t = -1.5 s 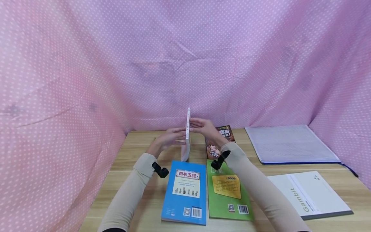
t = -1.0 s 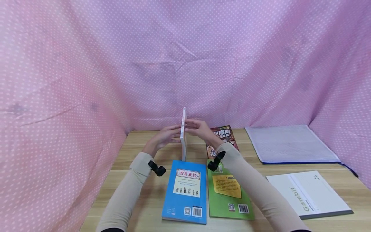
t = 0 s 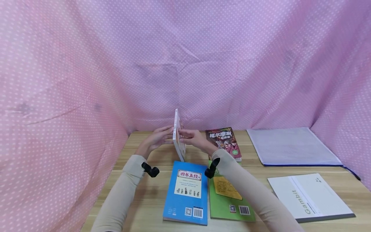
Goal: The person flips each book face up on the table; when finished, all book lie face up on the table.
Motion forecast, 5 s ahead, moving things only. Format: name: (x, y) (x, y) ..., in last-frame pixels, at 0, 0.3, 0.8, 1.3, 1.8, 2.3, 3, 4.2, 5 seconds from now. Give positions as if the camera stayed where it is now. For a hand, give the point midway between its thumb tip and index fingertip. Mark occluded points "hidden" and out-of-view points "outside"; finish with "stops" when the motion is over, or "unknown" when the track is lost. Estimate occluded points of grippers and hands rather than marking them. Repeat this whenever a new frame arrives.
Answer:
white book with orange cartoon cat: (179, 136) (178, 136) (178, 136) (176, 136) (176, 137) (174, 137) (174, 138) (172, 141) (177, 142)
left hand: (172, 128) (170, 127) (169, 126) (166, 127) (163, 127) (161, 128) (160, 130) (156, 136) (160, 140)
right hand: (177, 135) (177, 138) (177, 141) (177, 145) (176, 146) (177, 149) (179, 153) (181, 156) (188, 155)

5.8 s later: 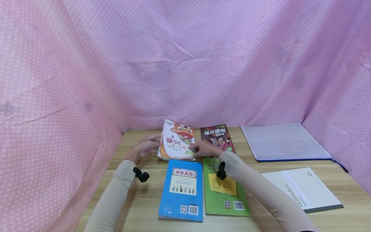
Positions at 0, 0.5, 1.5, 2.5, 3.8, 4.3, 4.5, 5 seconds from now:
left hand: (160, 140) (162, 141) (165, 143) stops

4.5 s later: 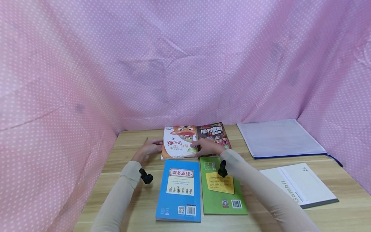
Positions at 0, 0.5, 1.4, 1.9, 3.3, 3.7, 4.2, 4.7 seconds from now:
left hand: (162, 145) (161, 145) (157, 153) (160, 161) (163, 171) (161, 171) (159, 173) (159, 174)
right hand: (191, 153) (190, 152) (190, 155) (188, 164) (190, 173) stops

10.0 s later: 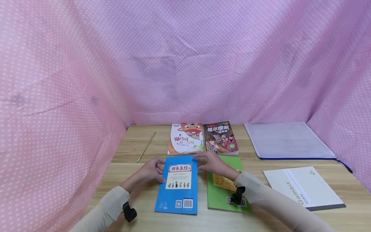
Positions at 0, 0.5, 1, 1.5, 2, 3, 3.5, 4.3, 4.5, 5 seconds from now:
blue book: (178, 184) (177, 183) (178, 182) (182, 182) (186, 180) (191, 178) (189, 175) (185, 175) (186, 175) (181, 175)
left hand: (164, 173) (164, 174) (165, 173) (170, 173) (176, 172) (183, 170) (186, 169) (183, 157) (181, 154) (175, 152)
right hand: (194, 165) (193, 164) (191, 164) (190, 162) (189, 159) (193, 153) (190, 152) (186, 151) (184, 152) (179, 158)

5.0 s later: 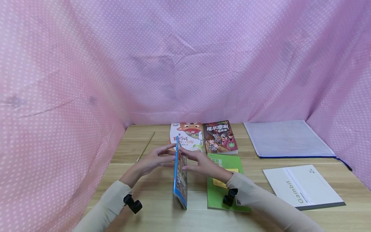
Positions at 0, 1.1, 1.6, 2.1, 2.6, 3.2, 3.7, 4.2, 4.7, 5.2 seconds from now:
blue book: (180, 175) (172, 176) (169, 177) (169, 179) (173, 179) (177, 179) (179, 180) stops
left hand: (174, 152) (162, 152) (158, 155) (157, 158) (158, 161) (161, 163) (162, 165) (163, 168) stops
right hand: (178, 158) (175, 167) (175, 172) (177, 175) (181, 176) (185, 176) (188, 177) (189, 176) (190, 175) unknown

